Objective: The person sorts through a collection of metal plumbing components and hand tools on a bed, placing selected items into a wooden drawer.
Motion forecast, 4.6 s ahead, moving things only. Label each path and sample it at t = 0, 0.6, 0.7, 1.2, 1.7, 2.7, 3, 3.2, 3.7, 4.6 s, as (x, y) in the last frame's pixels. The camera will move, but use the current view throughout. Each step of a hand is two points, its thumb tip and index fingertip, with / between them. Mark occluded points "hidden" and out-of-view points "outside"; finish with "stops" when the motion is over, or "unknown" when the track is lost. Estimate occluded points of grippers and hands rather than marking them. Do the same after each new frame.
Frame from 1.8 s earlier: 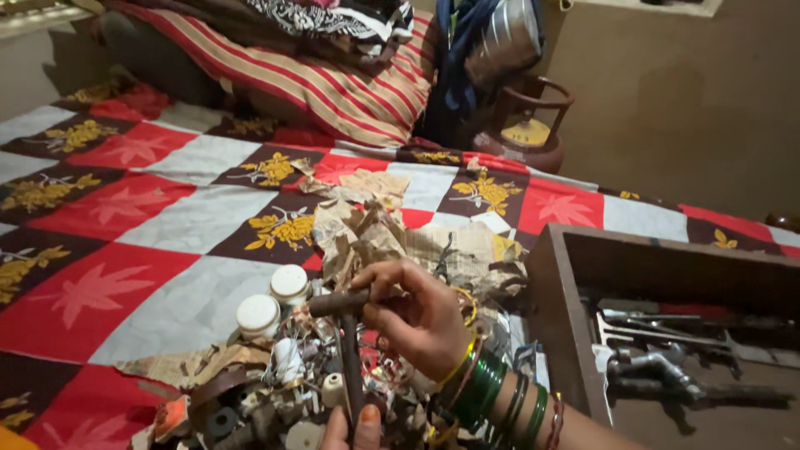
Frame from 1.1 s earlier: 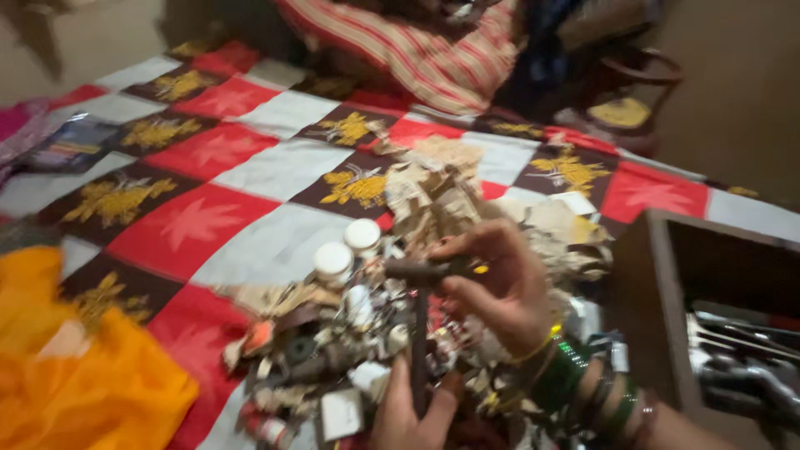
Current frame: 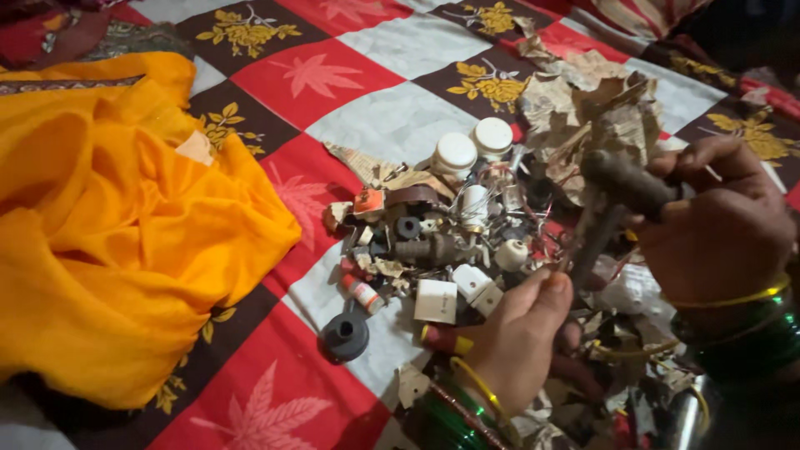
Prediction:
small metal hammer: (610, 215) (574, 229) (549, 241) (531, 231) (517, 233) (509, 231) (504, 234) (502, 234) (497, 228) (455, 212)
crumpled newspaper piece: (606, 131) (606, 131) (606, 131) (606, 131) (606, 131) (569, 162) (581, 166) (685, 135) (623, 160) (633, 152)
yellow wire with connector: (631, 352) (631, 352) (631, 352) (631, 352) (639, 324) hidden hidden hidden hidden (725, 287)
left hand: (562, 274)/(579, 301) (526, 265)/(552, 292) (520, 256)/(544, 292) (537, 252)/(532, 256) (536, 261)/(518, 267) (532, 262)/(518, 252) (527, 264)/(514, 248) (522, 264)/(508, 248) (516, 257)/(504, 245) (474, 243)/(465, 239)
right hand: (692, 199)/(700, 184) (648, 214)/(656, 184) (619, 228)/(627, 195) (610, 197)/(599, 178) (601, 238)/(630, 202) (580, 240)/(610, 184) (586, 254)/(599, 239) (682, 202)/(711, 193) (652, 216)/(717, 191) (513, 256)/(480, 214)

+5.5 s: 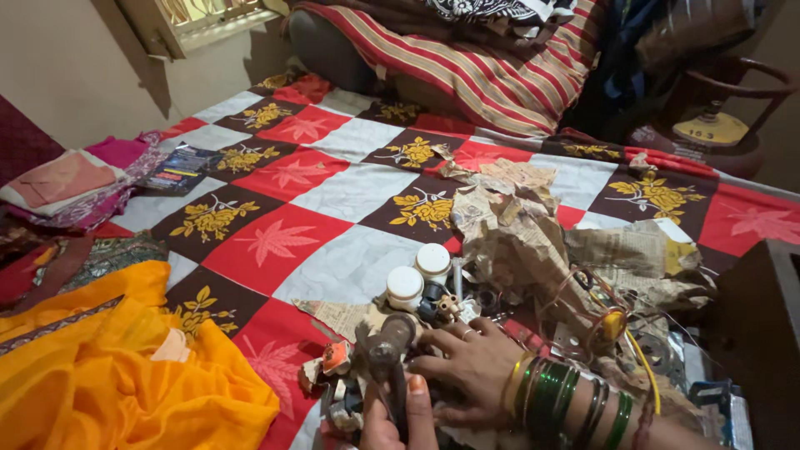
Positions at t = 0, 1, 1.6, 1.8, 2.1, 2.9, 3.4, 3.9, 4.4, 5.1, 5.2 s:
small metal hammer: (390, 356) (372, 360) (370, 363) (375, 360) (387, 363) (321, 378) (300, 389) (307, 396) (349, 374) (461, 319) (504, 310)
threaded metal pipe fitting: hidden hidden hidden hidden (464, 323) (386, 404) (335, 406) (345, 408) (407, 399) (542, 381) (598, 379)
dark curved metal tap: hidden hidden hidden hidden hidden hidden (421, 360) (471, 286) (447, 337) stops
left hand: (417, 384)/(412, 381) (403, 386)/(398, 386) (400, 389)/(394, 386) (404, 388)/(397, 384) (401, 388)/(394, 382) (353, 385)/(351, 366) (364, 380)/(339, 398) (379, 383)/(339, 390) (416, 376)/(366, 376) (496, 380)/(469, 347) (550, 392)/(507, 336)
right hand: (441, 416)/(406, 362) (469, 390)/(451, 343) (466, 389)/(435, 374) (486, 381)/(469, 354) (482, 349)/(466, 326) (453, 326)/(451, 326) (441, 394)/(426, 380) (466, 296)/(467, 287) (455, 340)/(455, 326) (498, 375)/(473, 335) (542, 386)/(522, 328)

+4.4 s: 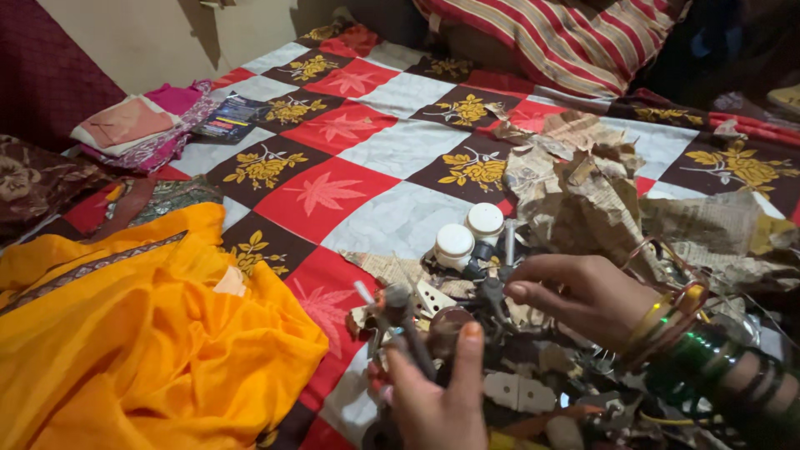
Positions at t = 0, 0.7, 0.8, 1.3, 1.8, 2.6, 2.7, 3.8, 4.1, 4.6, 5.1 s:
small metal hammer: (405, 323) (530, 275) (578, 269) outside outside outside outside hidden hidden hidden hidden
threaded metal pipe fitting: (467, 346) (606, 328) (661, 329) outside outside outside outside outside hidden hidden hidden
left hand: (473, 330)/(420, 327) (561, 338)/(530, 306) (619, 354)/(573, 297) outside/(788, 347) outside outside outside (729, 432)/(697, 363) (574, 347)/(534, 310) (559, 334)/(515, 308) (557, 339)/(520, 300)
right hand: (511, 299)/(509, 287) (577, 329)/(541, 292) (623, 344)/(593, 289) outside outside outside outside outside outside outside (592, 317)/(582, 297)

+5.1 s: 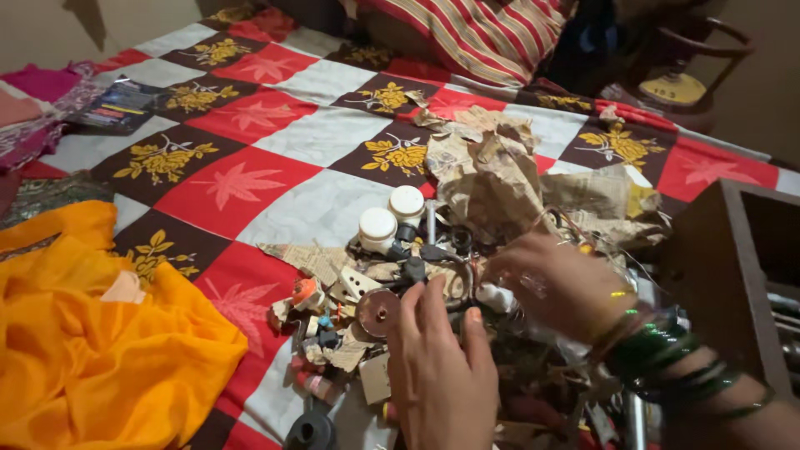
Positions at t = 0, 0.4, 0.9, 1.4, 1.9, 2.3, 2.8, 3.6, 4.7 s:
crumpled newspaper piece: (498, 194) (498, 194) (498, 194) (506, 184) (541, 184) (490, 237) (460, 254) (385, 241) (384, 243)
yellow wire with connector: (604, 312) (604, 312) (604, 312) (592, 324) (577, 340) (561, 356) (580, 301) (337, 277) (340, 304)
left hand: (470, 311)/(433, 275) (493, 330)/(459, 275) (464, 323)/(455, 275) (491, 341)/(468, 298) (493, 345)/(463, 298) (529, 315)/(442, 267) (402, 331)/(360, 288) (461, 377)/(419, 321) (435, 388)/(414, 349)
right hand: (504, 284)/(494, 266) (523, 306)/(508, 279) (517, 328)/(481, 311) (544, 291)/(546, 210) (572, 234)/(578, 195) (551, 314)/(493, 288) (546, 285)/(551, 271) (547, 361)/(510, 315) (526, 296)/(502, 265)

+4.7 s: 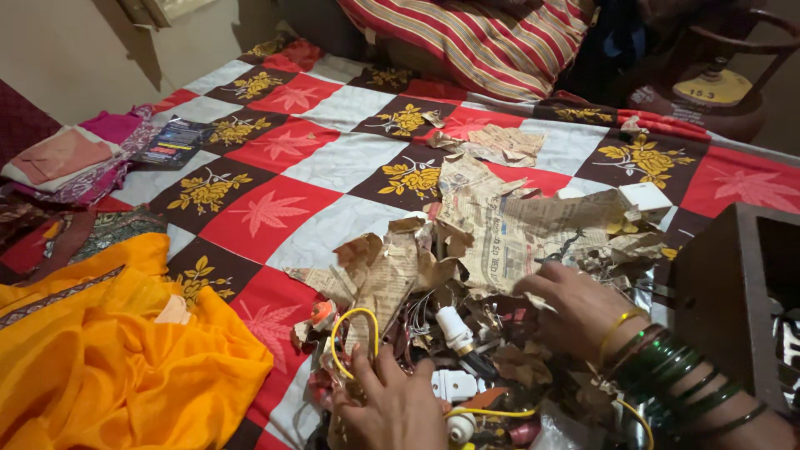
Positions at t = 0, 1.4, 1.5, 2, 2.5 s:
white bulb holder with twisted wire: (455, 329) (447, 313) (440, 329) (550, 406) outside
left hand: (443, 406)/(426, 367) (436, 320)/(442, 300) (416, 321)/(436, 300) (582, 417)/(577, 378) outside/(306, 355)
right hand: (535, 320)/(513, 289) (481, 345)/(467, 304) (483, 355)/(466, 317) (529, 373)/(507, 379) (538, 331)/(526, 340)

